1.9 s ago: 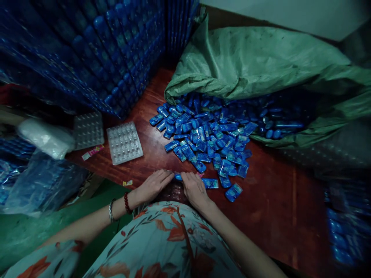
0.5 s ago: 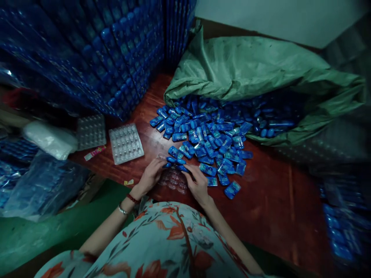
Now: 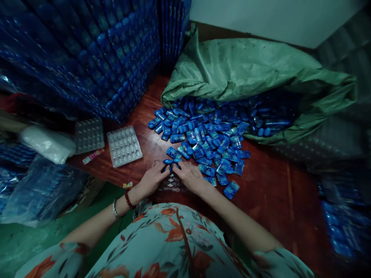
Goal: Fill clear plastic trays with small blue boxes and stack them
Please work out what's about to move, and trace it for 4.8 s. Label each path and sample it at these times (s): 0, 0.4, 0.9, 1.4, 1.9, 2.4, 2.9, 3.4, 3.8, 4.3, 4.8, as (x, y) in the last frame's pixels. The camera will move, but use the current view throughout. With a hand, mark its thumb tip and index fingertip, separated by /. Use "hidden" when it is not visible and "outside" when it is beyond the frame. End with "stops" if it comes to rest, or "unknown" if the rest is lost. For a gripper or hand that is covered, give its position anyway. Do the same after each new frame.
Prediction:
small blue box: hidden hidden (166, 146) (163, 174) (167, 171) stops
small blue box: hidden hidden (187, 150) (178, 176) (178, 171) stops
small blue box: hidden hidden hidden hidden hidden hidden (150, 172) (167, 175) (169, 176) (166, 171) (166, 171)
small blue box: hidden hidden hidden hidden hidden hidden hidden hidden hidden (152, 125) (147, 160)
small blue box: hidden hidden hidden hidden hidden hidden (184, 147) (184, 147) (184, 147) (182, 145) (187, 183)
left hand: (166, 174)/(172, 171) (170, 150)/(167, 144) (165, 148)/(163, 145) (158, 180)/(164, 174) (165, 179)/(171, 174) (177, 138)/(175, 136) (146, 180)/(143, 170) (163, 185)/(171, 178) (161, 182)/(170, 177) (168, 134)/(162, 131) (147, 164)/(146, 162)
right hand: (178, 170)/(172, 167) (187, 157)/(186, 155) (191, 154)/(188, 151) (185, 179)/(178, 175) (176, 177)/(172, 172) (194, 153)/(192, 151) (187, 184)/(180, 179) (177, 182)/(173, 180) (172, 180)/(168, 176) (183, 148)/(188, 145) (192, 184)/(190, 179)

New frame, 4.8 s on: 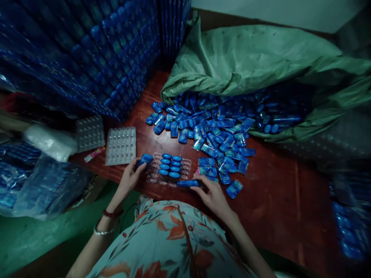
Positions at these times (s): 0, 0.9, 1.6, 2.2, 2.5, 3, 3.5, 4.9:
clear plastic tray: (169, 171) (169, 169) (172, 162) stops
small blue box: (146, 160) (164, 182) (165, 175) (167, 169) (167, 169) (167, 169) (167, 169) hidden
small blue box: (188, 183) (174, 178) (176, 173) (178, 168) (178, 168) (178, 168) (178, 168) hidden
small blue box: hidden hidden hidden (157, 133) (144, 176) (163, 174) (161, 172) (166, 174)
small blue box: hidden hidden hidden (176, 133) (197, 172) (187, 176) (185, 178) (177, 174)
left hand: (147, 163)/(146, 160) (161, 180)/(167, 177) (150, 155)/(151, 154) (154, 135)/(158, 129) (146, 175)/(142, 170) (162, 176)/(164, 178) (157, 175)/(159, 165) (155, 180)/(165, 173)
right hand: (193, 184)/(191, 178) (170, 178)/(169, 165) (172, 152)/(168, 145) (175, 136)/(173, 129) (199, 171)/(194, 165) (189, 172)/(192, 164) (187, 182)/(188, 173) (179, 179)/(175, 177)

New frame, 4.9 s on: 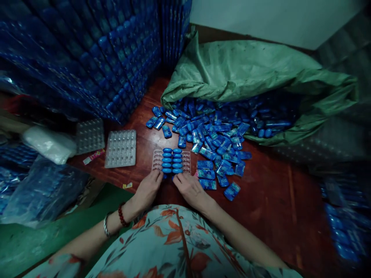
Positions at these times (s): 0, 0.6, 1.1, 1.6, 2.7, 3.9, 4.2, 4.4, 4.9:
small blue box: hidden (167, 132) (157, 139) (148, 147) (157, 150) stops
small blue box: hidden hidden (180, 139) (191, 153) (186, 150) stops
small blue box: hidden hidden hidden hidden hidden (155, 119) (140, 149) (151, 159) (157, 154)
small blue box: hidden hidden hidden hidden hidden (200, 135) (210, 159) (193, 157) (186, 156)
left hand: (154, 181)/(165, 175) (162, 173)/(164, 169) (172, 132)/(169, 122) (150, 148)/(148, 142) (150, 155)/(156, 150) (157, 125)/(159, 116) (141, 150)/(140, 142) (148, 162)/(150, 157) (151, 156)/(159, 153)
right hand: (178, 180)/(174, 179) (178, 180)/(177, 171) (179, 142)/(184, 140) (195, 152)/(195, 146) (189, 152)/(188, 152) (197, 136)/(197, 131) (209, 158)/(211, 151) (198, 160)/(195, 155) (191, 159)/(182, 157)

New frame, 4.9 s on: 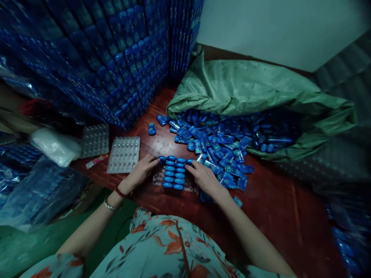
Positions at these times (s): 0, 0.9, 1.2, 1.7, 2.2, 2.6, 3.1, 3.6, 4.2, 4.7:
small blue box: (152, 129) (152, 129) (152, 127) (144, 161) (158, 164) (160, 164) (161, 164) (161, 164) hidden hidden
small blue box: hidden hidden hidden (198, 172) (188, 172) (190, 170) (188, 170) (188, 170) (188, 170) hidden
small blue box: hidden hidden hidden hidden hidden hidden hidden (158, 145) (155, 170) (157, 169)
small blue box: hidden hidden hidden hidden hidden hidden hidden (193, 143) (199, 174) (188, 175)
left hand: (154, 164)/(161, 161) (157, 151)/(161, 147) (158, 132)/(158, 129) (142, 163)/(143, 157) (156, 170)/(164, 166) (161, 163)/(166, 161) (193, 137)/(195, 134) (160, 146)/(161, 141) (149, 174)/(159, 169) (154, 174)/(162, 173)
right hand: (193, 170)/(185, 167) (189, 156)/(188, 158) (179, 139)/(175, 138) (204, 172)/(202, 166) (192, 178)/(182, 174) (193, 177)/(184, 168) (192, 171)/(186, 170) (196, 147)/(195, 139) (202, 174)/(202, 170) (190, 179)/(184, 177)

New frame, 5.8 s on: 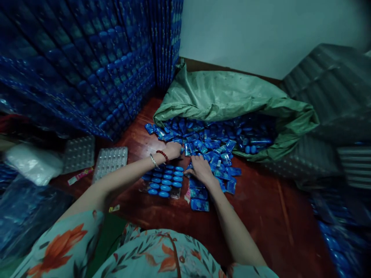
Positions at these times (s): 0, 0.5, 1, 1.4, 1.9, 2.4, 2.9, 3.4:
small blue box: (181, 150) (138, 158) (140, 184) (145, 182) (146, 181) (146, 181) (146, 181) hidden
small blue box: hidden (201, 190) (175, 191) (176, 188) (177, 188) (177, 188) (177, 188) hidden
small blue box: hidden hidden hidden (198, 192) (201, 193) (174, 192) (141, 191) (144, 186)
small blue box: hidden hidden hidden (202, 184) (203, 183) (216, 181) (178, 195) (175, 194)
left hand: (183, 157)/(177, 153) (140, 160)/(139, 152) (133, 187)/(141, 180) (141, 188)/(151, 183) (197, 203)/(204, 200) (196, 202)/(206, 194) (134, 197)/(139, 191) (142, 194)/(150, 189)
right hand: (185, 169)/(190, 161) (204, 191)/(205, 184) (182, 195)/(172, 190) (178, 194)/(171, 187) (210, 185)/(208, 179) (216, 182)/(215, 178) (182, 200)/(179, 194) (176, 198)/(172, 195)

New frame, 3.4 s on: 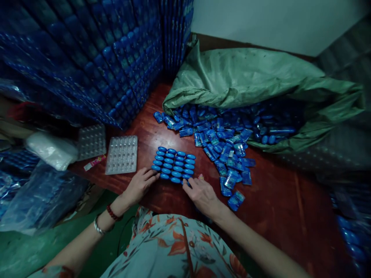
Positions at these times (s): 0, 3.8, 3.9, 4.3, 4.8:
clear plastic tray: (173, 166) (158, 75) stops
stack of clear plastic trays: (122, 154) (130, 155) (141, 156) (159, 162) (147, 168)
left hand: (154, 181)/(161, 177) (145, 167)/(144, 154) (152, 171)/(154, 158) (146, 171)/(140, 159) (138, 171)/(151, 173)

